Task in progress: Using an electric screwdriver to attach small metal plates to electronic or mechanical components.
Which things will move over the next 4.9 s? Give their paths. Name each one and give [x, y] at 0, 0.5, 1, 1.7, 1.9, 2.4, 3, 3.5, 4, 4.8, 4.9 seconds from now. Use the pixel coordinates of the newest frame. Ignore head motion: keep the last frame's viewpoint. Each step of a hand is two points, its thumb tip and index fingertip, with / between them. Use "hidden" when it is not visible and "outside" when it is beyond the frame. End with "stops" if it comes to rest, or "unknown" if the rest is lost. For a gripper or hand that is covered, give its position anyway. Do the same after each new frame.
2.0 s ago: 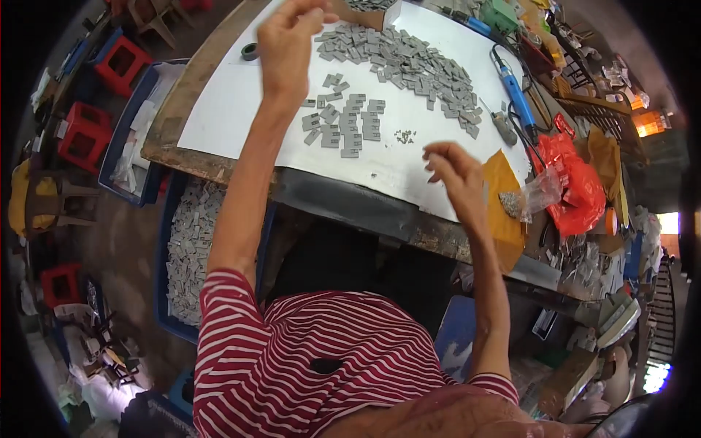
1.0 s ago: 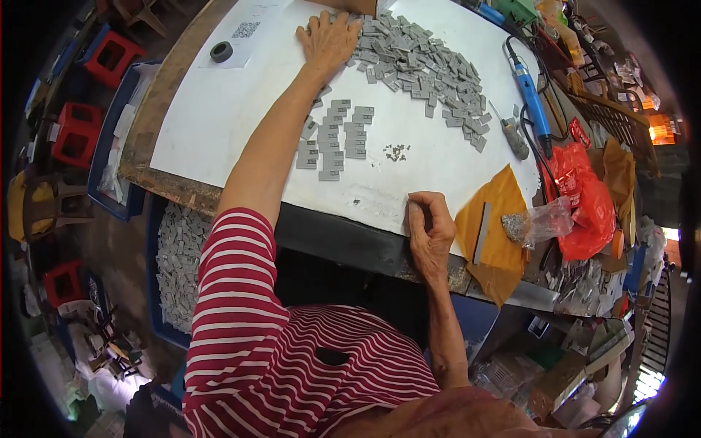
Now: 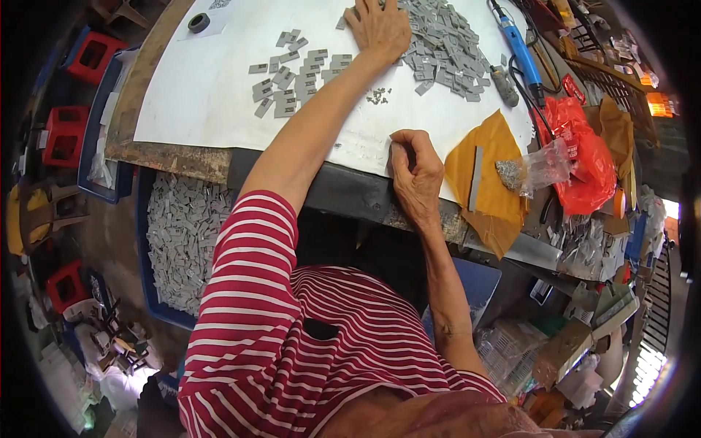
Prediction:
pile of grey plates: [440, 42] [442, 45] [436, 41] [428, 42] [428, 41] [437, 39] [440, 58] stops
left hand: [401, 14]/[391, 6] [447, 49]/[447, 31] [409, 32]/[401, 9] outside [377, 4]/outside outside outside outside [353, 14]/[357, 7] [372, 32]/[374, 25] [359, 27]/[363, 14]

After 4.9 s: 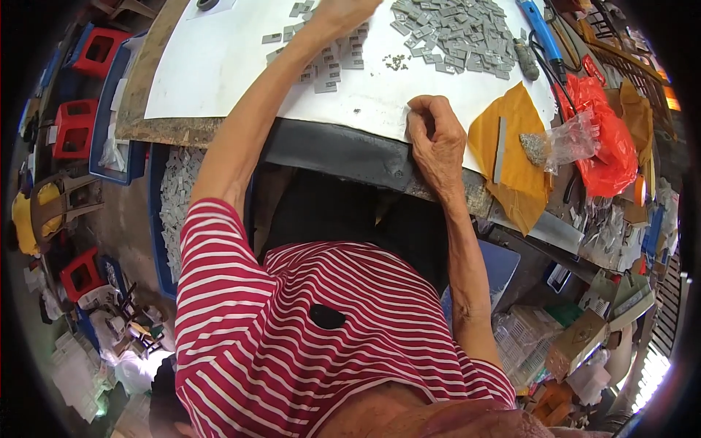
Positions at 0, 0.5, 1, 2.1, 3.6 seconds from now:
left hand: outside [335, 100]/[344, 87] stops

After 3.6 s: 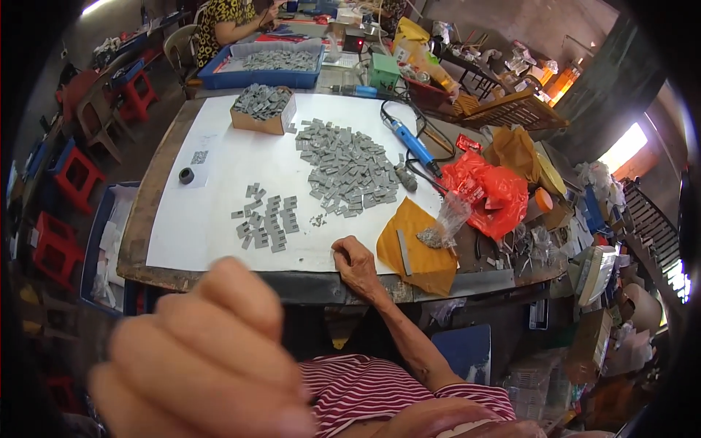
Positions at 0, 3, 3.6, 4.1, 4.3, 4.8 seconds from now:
left hand: [228, 436]/[205, 430] [357, 256]/[367, 246] [306, 260]/[307, 253] [312, 266]/[314, 260] stops

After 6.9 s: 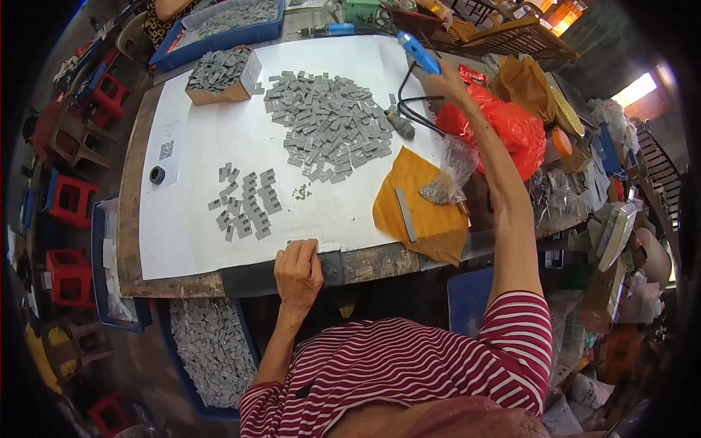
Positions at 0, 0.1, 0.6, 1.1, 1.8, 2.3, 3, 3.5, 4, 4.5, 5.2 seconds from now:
blue electric screwdriver: [421, 55] [425, 41] [482, 93] [467, 208] [374, 172] [327, 166] [329, 165] [367, 176] [391, 179] [394, 181] [398, 183]
left hand: [312, 251]/[314, 244] [310, 251]/[311, 245] [311, 248]/[312, 242] [311, 245]/[312, 239] [324, 252]/[321, 249] [323, 254]/[321, 246] [320, 253]/[321, 241] [307, 228]/[296, 210] [319, 222]/[314, 212] [320, 221]/[318, 214] [323, 224]/[324, 218]
right hand: [429, 74]/[429, 64] [433, 64]/[433, 53] [487, 107]/[475, 60] [454, 228]/[486, 160] [336, 172]/[346, 161] [296, 170]/[306, 151] [293, 167]/[300, 153] [345, 160]/[352, 144] [375, 163]/[384, 146] [376, 166]/[389, 146] [388, 163]/[394, 149]

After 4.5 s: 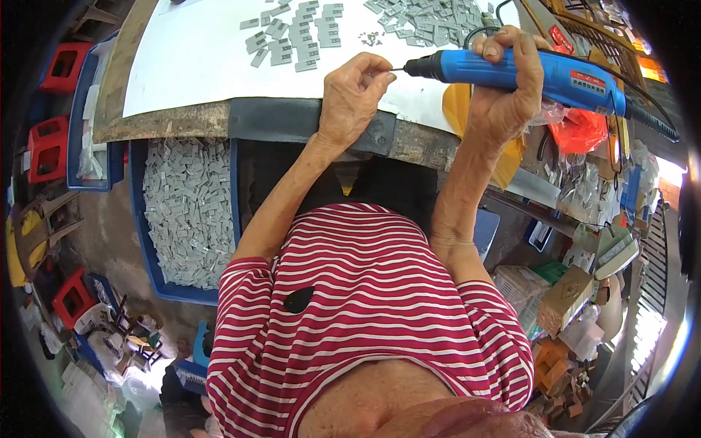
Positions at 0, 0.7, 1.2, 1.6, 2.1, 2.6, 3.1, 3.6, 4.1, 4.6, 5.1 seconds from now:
blue electric screwdriver: [522, 73] [523, 78] [525, 84] [526, 85] [530, 91] [527, 93] [520, 93] [503, 60] [480, 35] [470, 26] [453, 16]
small grey plate with metal insert: [306, 66] [306, 66] [306, 66] [306, 66] [306, 66] [309, 65] [333, 70] [365, 66] [368, 65] stops
left hand: [392, 76]/[390, 68] [395, 80]/[395, 75] [398, 85]/[401, 79] [397, 87]/[400, 76] [343, 76]/[343, 67] [300, 71]/[297, 63] [326, 75]/[322, 69] [357, 68]/[355, 61] [361, 70]/[361, 58] stops
right hand: [521, 47]/[537, 41] [532, 53]/[540, 47] [531, 59]/[542, 51] [533, 60]/[543, 52] [538, 62]/[547, 57] [540, 67]/[533, 62] [518, 60]/[539, 57] [491, 32]/[500, 23] [451, 2]/outside outside outside

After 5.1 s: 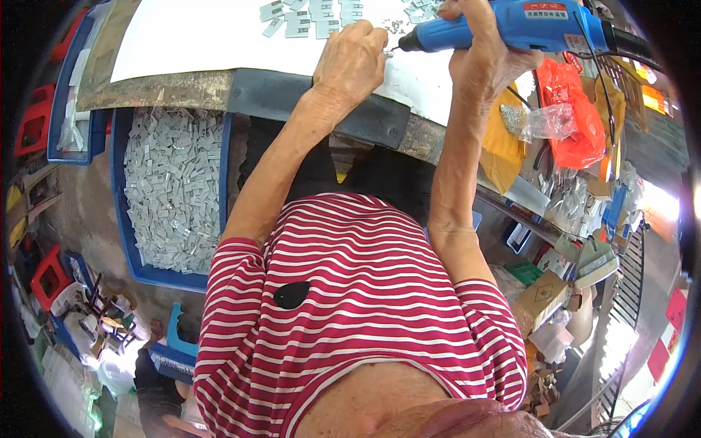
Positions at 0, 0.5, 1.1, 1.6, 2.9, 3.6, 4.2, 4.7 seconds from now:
blue electric screwdriver: [504, 26] [495, 20] [491, 21] [490, 25] [502, 55] [526, 43] [514, 23] [524, 39]
small grey plate with metal insert: [389, 54] [388, 54] [388, 53] [387, 53] [390, 60] [395, 75] stops
left hand: [380, 55]/[381, 46] [380, 53]/[379, 45] [380, 51]/[378, 43] [380, 54]/[374, 46] [386, 60]/[382, 51] [388, 73]/[386, 64] [388, 76]/[387, 66] [396, 60]/[396, 43]
right hand: outside outside outside outside [447, 29]/[473, 17] [505, 12]/[526, 11] [520, 4]/outside [510, 10]/outside

